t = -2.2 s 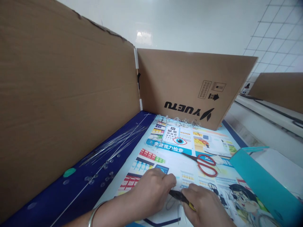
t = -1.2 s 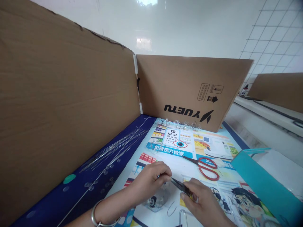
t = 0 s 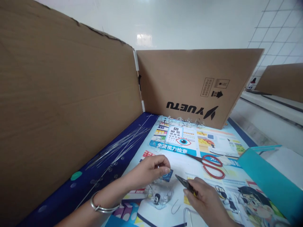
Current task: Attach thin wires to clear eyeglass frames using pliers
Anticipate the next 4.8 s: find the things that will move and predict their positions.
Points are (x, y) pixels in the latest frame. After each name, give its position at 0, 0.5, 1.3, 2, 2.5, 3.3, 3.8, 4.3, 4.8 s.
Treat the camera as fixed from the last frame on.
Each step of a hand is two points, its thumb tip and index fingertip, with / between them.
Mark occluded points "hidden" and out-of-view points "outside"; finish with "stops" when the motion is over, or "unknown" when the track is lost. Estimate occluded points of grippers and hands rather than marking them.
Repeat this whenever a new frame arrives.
yellow-handled pliers: (189, 186) (187, 185) (182, 182) (181, 181) (181, 182) (182, 182) (181, 182) (185, 178) (183, 181)
wire loop with clear beads: (159, 192) (160, 190) (161, 193) (161, 194) (164, 194) (161, 192) (163, 194) (164, 194) (166, 195)
left hand: (169, 169)/(168, 172) (157, 179)/(160, 175) (160, 183)/(162, 179) (156, 181)/(161, 184) (161, 184)/(165, 181) (154, 175)/(156, 178) (159, 182)/(156, 181) (160, 181)/(155, 183) (159, 179)/(157, 183)
right hand: (187, 190)/(190, 195) (187, 189)/(186, 188) (188, 183)/(182, 177) (186, 181)/(181, 176) (186, 182)/(181, 176) (187, 183)/(182, 176) (186, 182)/(182, 176) (190, 178)/(186, 172) (189, 180)/(184, 176)

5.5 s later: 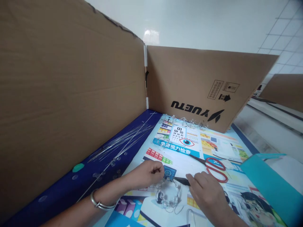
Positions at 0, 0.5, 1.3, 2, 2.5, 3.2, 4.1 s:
left hand: (161, 175)/(162, 180) (165, 183)/(169, 180) (166, 182)/(169, 182) (163, 181)/(169, 181) (164, 181)/(168, 185) (172, 180)/(173, 183) (172, 172)/(168, 182)
right hand: (193, 182)/(187, 176) (193, 184)/(187, 176) (197, 186)/(189, 174) (201, 188)/(191, 177) (196, 186)/(188, 176) (194, 184)/(188, 180) (184, 178)/(180, 170)

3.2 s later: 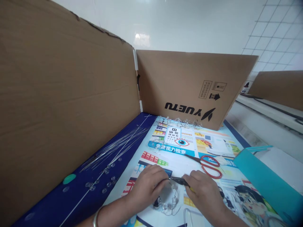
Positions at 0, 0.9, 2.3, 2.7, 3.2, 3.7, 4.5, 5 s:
yellow-handled pliers: (184, 182) hidden (191, 173) stops
left hand: (167, 181)/(168, 184) (165, 173)/(163, 183) (161, 185)/(159, 188) (161, 184)/(161, 187) (160, 185)/(161, 187) (158, 185)/(161, 184) stops
right hand: (189, 183)/(183, 179) (178, 178)/(174, 170) (165, 181)/(164, 185) (166, 178)/(166, 182) (167, 177)/(167, 181) (169, 174)/(169, 177) (169, 178)/(166, 180) (171, 182)/(165, 181)

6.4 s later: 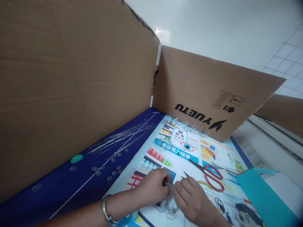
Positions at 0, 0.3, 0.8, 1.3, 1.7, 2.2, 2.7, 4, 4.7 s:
yellow-handled pliers: (195, 182) (195, 182) (195, 182) (195, 182) (195, 182) (195, 182) (195, 182) (199, 188) (192, 192)
left hand: (165, 187)/(168, 186) (164, 187)/(169, 185) (165, 187)/(168, 186) (163, 187)/(168, 186) (162, 187)/(167, 187) (169, 183)/(169, 185) (173, 182)/(171, 188) (170, 178)/(172, 183) (169, 177)/(168, 182)
right hand: (178, 195)/(171, 189) (177, 195)/(172, 191) (179, 185)/(175, 189) (180, 185)/(175, 188) (178, 182)/(172, 185) (176, 180)/(172, 180) (179, 180)/(178, 176) (201, 199)/(196, 180) (192, 201)/(188, 187)

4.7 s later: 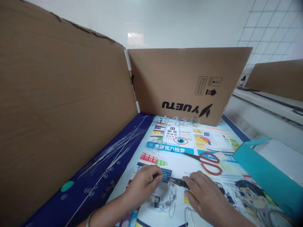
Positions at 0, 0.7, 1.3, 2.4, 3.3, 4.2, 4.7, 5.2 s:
yellow-handled pliers: (184, 183) (177, 184) (187, 172) stops
wire loop with clear beads: (163, 197) (159, 200) (159, 202) (165, 202) (165, 203) (166, 205) (166, 201) (165, 201)
left hand: (161, 176)/(161, 181) (162, 174)/(161, 180) (162, 177)/(162, 182) (158, 189)/(163, 183) (159, 185)/(165, 181) (160, 187)/(165, 182) (159, 187)/(164, 183) (161, 185)/(164, 187)
right hand: (189, 192)/(183, 180) (182, 189)/(177, 182) (188, 178)/(185, 171) (172, 180)/(167, 182) (170, 182)/(168, 185) (169, 185)/(166, 187) (169, 181)/(170, 183) (168, 182)/(167, 184)

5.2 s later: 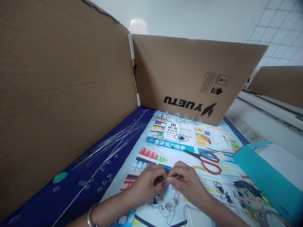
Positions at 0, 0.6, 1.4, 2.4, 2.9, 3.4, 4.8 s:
right hand: (169, 179)/(168, 182) (173, 185)/(170, 180) (172, 185)/(169, 177) (173, 188)/(168, 174) (172, 189)/(166, 177) (174, 188)/(167, 176) (171, 186)/(168, 178)

